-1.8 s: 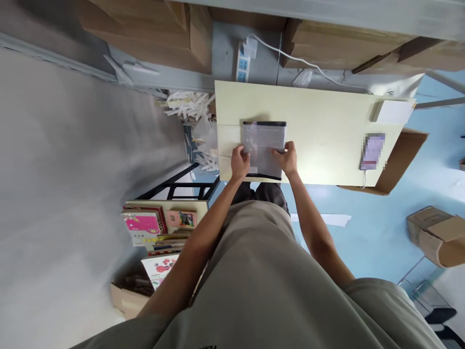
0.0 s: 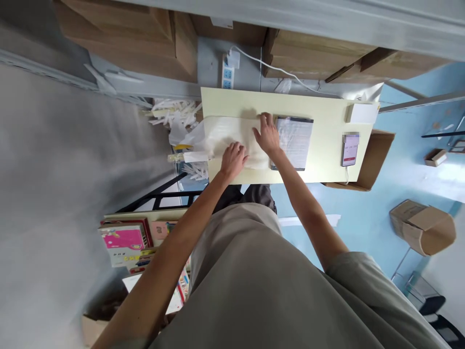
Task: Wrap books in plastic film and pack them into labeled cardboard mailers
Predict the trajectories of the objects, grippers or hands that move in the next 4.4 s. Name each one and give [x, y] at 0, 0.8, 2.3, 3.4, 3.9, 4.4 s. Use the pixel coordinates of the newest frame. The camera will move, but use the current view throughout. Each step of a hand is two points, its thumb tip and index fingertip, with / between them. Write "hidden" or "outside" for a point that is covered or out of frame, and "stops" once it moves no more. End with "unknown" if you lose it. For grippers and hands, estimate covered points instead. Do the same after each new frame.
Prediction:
translucent plastic film sheet: [230, 136] [231, 139] [227, 136] [224, 139] [199, 141] hidden
yellow and black utility knife: hidden outside [262, 136] [257, 167] [259, 186] [260, 172]
left hand: [248, 158]/[248, 151] [281, 135]/[285, 98] [258, 153]/[254, 125] [262, 156]/[255, 124] [223, 146]/[226, 138] [125, 99]/[112, 93]
right hand: [253, 128]/[254, 117] [290, 134]/[302, 105] [262, 144]/[264, 130] [259, 178]/[256, 164] [262, 195]/[258, 183] [264, 183]/[260, 169]

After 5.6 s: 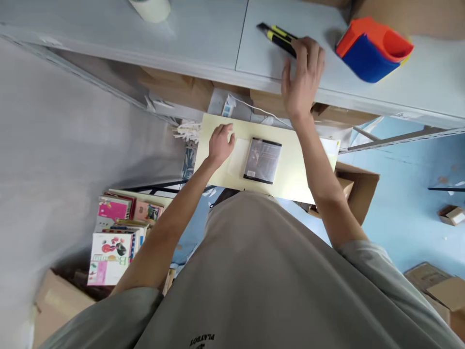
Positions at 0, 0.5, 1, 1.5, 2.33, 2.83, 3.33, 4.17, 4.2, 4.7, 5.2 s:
dark book in plastic film: [263, 161] [262, 160] [264, 156] [263, 158] [229, 150] [210, 144] [220, 142] [215, 142] stops
yellow and black utility knife: [282, 40] [294, 46] stops
cardboard mailer box with white labels: [58, 305] [58, 305] [58, 305] [58, 305] [58, 305] [58, 305] [58, 305] [58, 305] [58, 305] [58, 305] [89, 322]
left hand: [235, 135]/[234, 127] [242, 163]/[240, 163] [256, 171]/[257, 166] [254, 168]/[249, 168] [202, 138]/[210, 133] [194, 140]/[199, 135] [211, 148]/[212, 139] [169, 228]/[173, 221] [164, 236]/[169, 228] [108, 327]/[117, 313] outside
right hand: [287, 59]/[285, 52] [271, 171]/[272, 165] [261, 166]/[258, 162] [257, 169]/[251, 166] [244, 145]/[244, 140] [217, 141]/[226, 137] [228, 140]/[233, 139] [175, 205]/[185, 195] [172, 211]/[181, 199] [119, 304]/[134, 280] [79, 323]/[104, 296]

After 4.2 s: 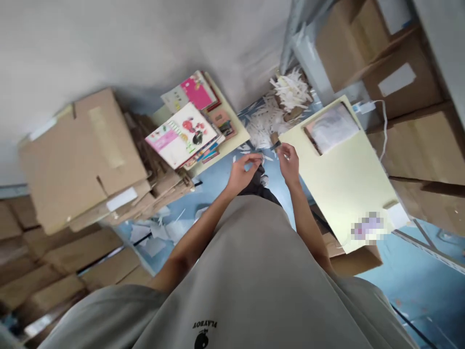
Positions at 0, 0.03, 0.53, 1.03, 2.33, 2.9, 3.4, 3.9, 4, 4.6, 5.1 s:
cardboard mailer box with white labels: [81, 160] [81, 160] [81, 160] [87, 164] [282, 153] [403, 197] [384, 206] [381, 199] [378, 195] [378, 198] [374, 192]
left hand: [259, 161]/[260, 158] [253, 164]/[254, 160] [155, 193]/[160, 185] [101, 213]/[111, 208] [180, 168]/[192, 138] [340, 168]/[346, 145] [358, 164]/[352, 159] [381, 169]/[372, 155] [378, 171]/[370, 153] unknown
right hand: [276, 149]/[279, 146] [271, 150]/[274, 147] [182, 184]/[192, 173] [116, 162]/[142, 157] [329, 245]/[343, 235] [409, 254]/[412, 246] unknown

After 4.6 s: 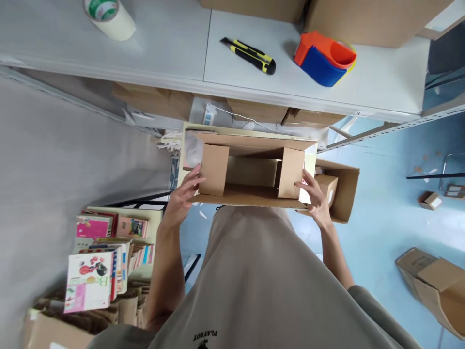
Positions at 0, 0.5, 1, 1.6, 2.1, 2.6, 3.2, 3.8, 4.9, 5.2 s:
cardboard mailer box with white labels: [252, 171] [252, 165] [254, 164] [256, 168] [254, 171] [253, 169] [255, 162] [255, 157] [254, 149] [242, 149]
right hand: [306, 206]/[293, 186] [296, 178]/[321, 148] [289, 171]/[299, 152] [295, 169]/[292, 158] [291, 166]/[288, 158] [291, 162]/[295, 152] [289, 158]/[291, 153] [289, 150]/[290, 146] [313, 111]/[325, 91] [312, 61]/[320, 56]

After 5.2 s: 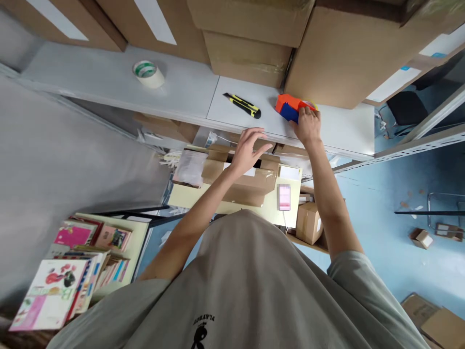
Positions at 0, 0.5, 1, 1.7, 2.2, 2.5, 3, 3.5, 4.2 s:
cardboard mailer box with white labels: [243, 178] [243, 178] [243, 178] [243, 178] [234, 174] [237, 174] [239, 176] [224, 178] hidden
orange and blue tape dispenser: [294, 109] [274, 172] [238, 195] [195, 180] [175, 139] [184, 141] [188, 143] [180, 149] [184, 159]
left hand: [270, 143]/[266, 139] [268, 190]/[264, 188] [219, 186]/[230, 180] [183, 168]/[195, 174] [207, 160]/[207, 169] [212, 163]/[212, 167] [218, 162]/[218, 168] [222, 172]/[211, 154] unknown
right hand: [289, 112]/[296, 109] [266, 188]/[268, 179] [244, 210]/[253, 199] [192, 188]/[215, 188] [171, 145]/[198, 143] [183, 144]/[201, 145] [184, 147]/[204, 150] [177, 153]/[197, 155] [177, 165]/[202, 164]

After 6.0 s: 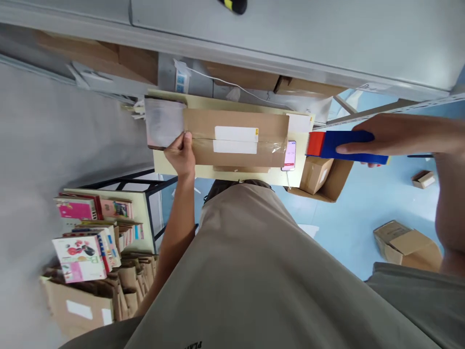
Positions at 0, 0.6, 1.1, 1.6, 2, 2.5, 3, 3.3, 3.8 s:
cardboard mailer box with white labels: [235, 140] [227, 140] [232, 138] [244, 142] [241, 137] [236, 139] [222, 163] [220, 150] [230, 151]
orange and blue tape dispenser: hidden [306, 144] [308, 143] outside outside stops
left hand: [188, 130]/[193, 141] [180, 134]/[182, 131] [191, 121]/[174, 114] [343, 76]/[382, 9] [214, 115]/[196, 97] [202, 132]/[193, 140] [166, 148]/[178, 143] [174, 174]/[180, 162] [189, 164]/[193, 160]

